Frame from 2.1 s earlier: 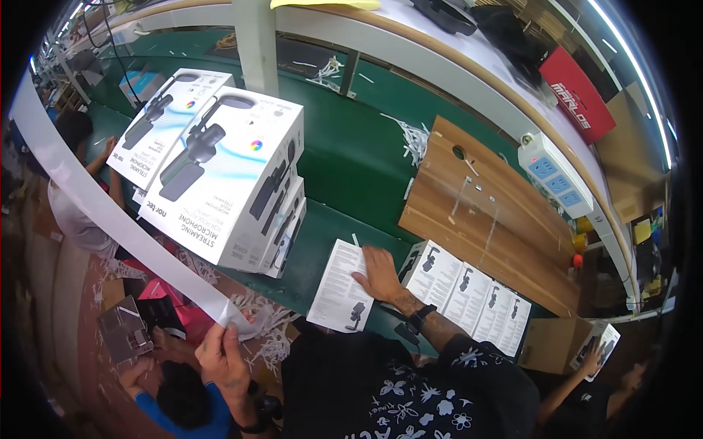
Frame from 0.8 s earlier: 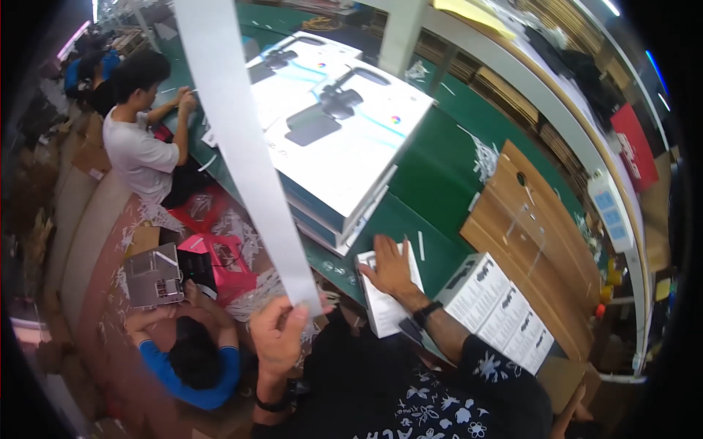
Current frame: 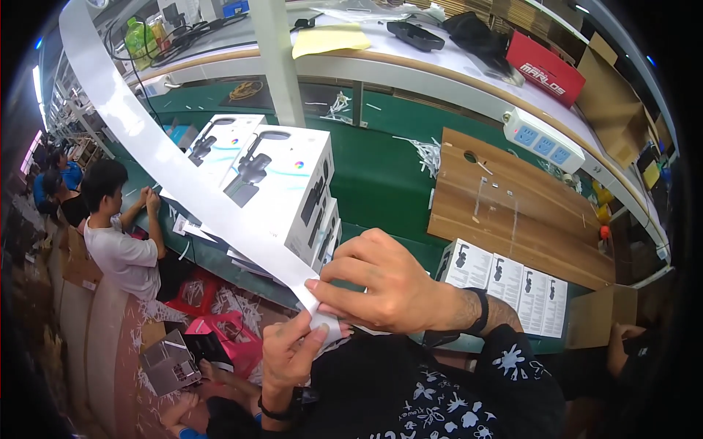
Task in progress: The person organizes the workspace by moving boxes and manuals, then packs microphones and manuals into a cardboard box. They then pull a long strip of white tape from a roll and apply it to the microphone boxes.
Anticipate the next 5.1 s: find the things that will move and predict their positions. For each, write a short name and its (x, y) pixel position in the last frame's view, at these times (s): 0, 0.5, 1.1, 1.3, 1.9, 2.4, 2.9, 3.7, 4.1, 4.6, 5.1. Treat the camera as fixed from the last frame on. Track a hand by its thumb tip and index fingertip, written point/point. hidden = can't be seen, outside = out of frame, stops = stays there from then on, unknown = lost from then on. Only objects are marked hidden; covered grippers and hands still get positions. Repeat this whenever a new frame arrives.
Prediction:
long white sticker tape strip: (170, 170) (157, 232) (170, 261) (168, 264) (175, 257) (181, 226) (133, 212) (53, 252) hidden hidden hidden
white microphone box: (381, 300) (380, 295) (389, 298) (389, 297) (385, 296) (395, 284) (474, 287) (489, 281) stops
white microphone box: (179, 135) (179, 135) (179, 135) (179, 135) (179, 135) (179, 135) (179, 135) (316, 155) (303, 168) (432, 238) (403, 316)
left hand: (320, 328)/(325, 307) (308, 334)/(307, 316) (284, 326)/(282, 304) (283, 324)/(281, 303) (276, 309)/(273, 300) (273, 303)/(269, 294) (251, 326)/(254, 320) (215, 359)/(205, 358) (244, 303)/(235, 301) (300, 257)/(294, 253) (299, 233)/(291, 229)
right hand: (329, 307)/(315, 287) (376, 257)/(365, 248) (413, 265)/(413, 262) (411, 270)/(412, 267) (373, 271)/(397, 263) (351, 299)/(361, 268) (446, 292)/(461, 269) (260, 167)/(258, 132) (277, 172)/(258, 148) (402, 237)/(398, 210) (388, 270)/(395, 286)

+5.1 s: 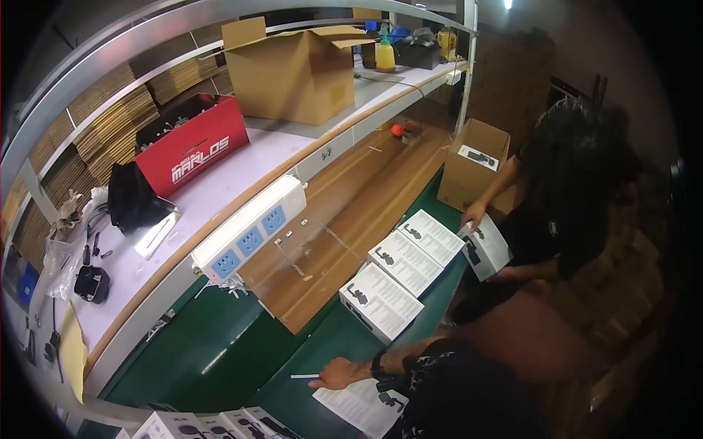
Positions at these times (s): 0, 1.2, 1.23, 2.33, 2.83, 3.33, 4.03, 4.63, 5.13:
white microphone box: (362, 402) (343, 421) (337, 435) (345, 364) (358, 386) (356, 385) (348, 386) (342, 386) (309, 413)
right hand: (313, 387)/(332, 383) (303, 406)/(294, 406) (302, 422)/(288, 426) outside (324, 355)/(321, 354) (332, 369)/(324, 366) (321, 382)/(313, 346) (349, 383)/(346, 349) outside

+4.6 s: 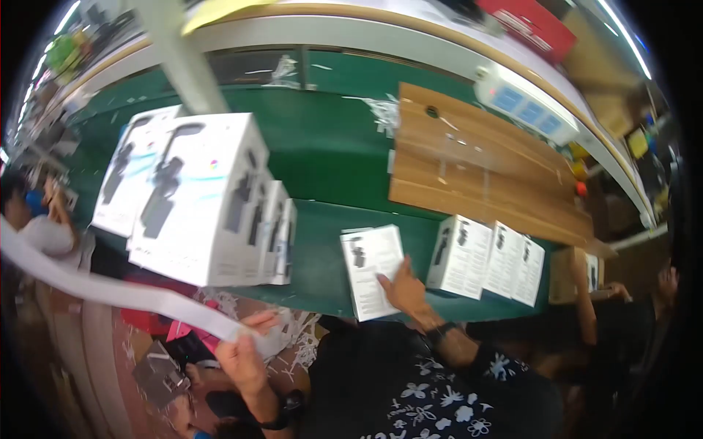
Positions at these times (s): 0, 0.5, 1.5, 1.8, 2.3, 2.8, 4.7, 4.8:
long white sticker tape strip: (121, 294) (87, 223) (129, 305) (128, 293) (142, 311) (140, 300) (125, 212) (113, 211)
white microphone box: (373, 272) (376, 263) (376, 263) (379, 267) (378, 264) (382, 267) (454, 273) (454, 273)
left hand: (243, 334)/(259, 324) (274, 335)/(260, 301) (254, 334)/(249, 306) (264, 322)/(259, 292) (264, 321)/(271, 320) (264, 319)/(264, 295) (242, 324)/(255, 309) (252, 324)/(264, 309)
right hand: (380, 276)/(410, 256) (273, 335)/(242, 321) (389, 222)/(389, 215) (378, 223)/(381, 220) (389, 240)/(387, 236) (353, 266)/(381, 239) (377, 236)/(366, 214) (339, 272)/(326, 260)

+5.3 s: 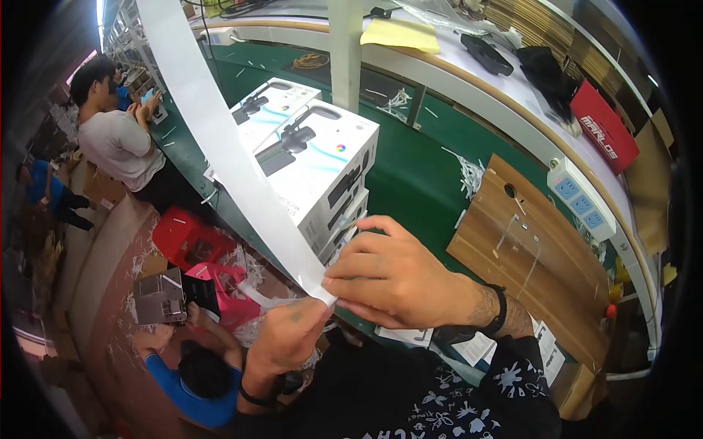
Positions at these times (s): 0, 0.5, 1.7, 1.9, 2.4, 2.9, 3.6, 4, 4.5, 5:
long white sticker tape strip: (225, 148) (189, 200) (205, 179) (228, 180) (235, 166) (278, 157) (230, 150) (223, 145) (207, 153) (220, 157)
white microphone box: (404, 334) (404, 334) (407, 294) (411, 285) (386, 305) stops
left hand: (325, 312)/(330, 303) (304, 313)/(312, 299) (297, 313)/(300, 300) (286, 311)/(295, 299) (294, 288)/(309, 266) (336, 311)/(342, 302) (306, 295)/(321, 279) (318, 300)/(324, 284) (325, 313)/(326, 308) (330, 303)/(334, 301)
right hand: (347, 300)/(328, 284) (438, 239)/(434, 229) (418, 292)/(453, 279) (406, 288)/(424, 253) (378, 280)/(377, 258) (354, 294)/(332, 284) (418, 271)/(416, 260) (341, 292)/(331, 272) (351, 300)/(335, 286) (350, 294)/(345, 273)

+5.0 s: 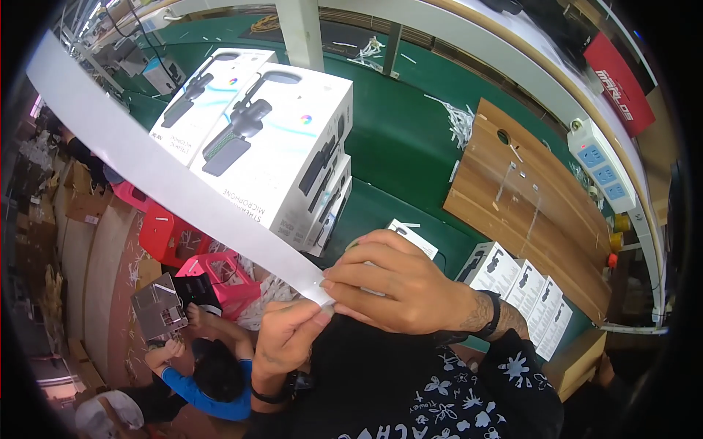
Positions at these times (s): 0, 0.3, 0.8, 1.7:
long white sticker tape strip: (159, 170) (144, 173) (177, 183) (169, 235)
white microphone box: (414, 240) (414, 240) (414, 240) (390, 266)
left hand: (325, 312)/(329, 307) (331, 322)/(333, 316) (308, 312)/(315, 304) (286, 299)/(289, 294)
right hand: (346, 304)/(335, 286) (350, 312)/(334, 299) (417, 238)/(412, 227) (417, 236)/(416, 231)

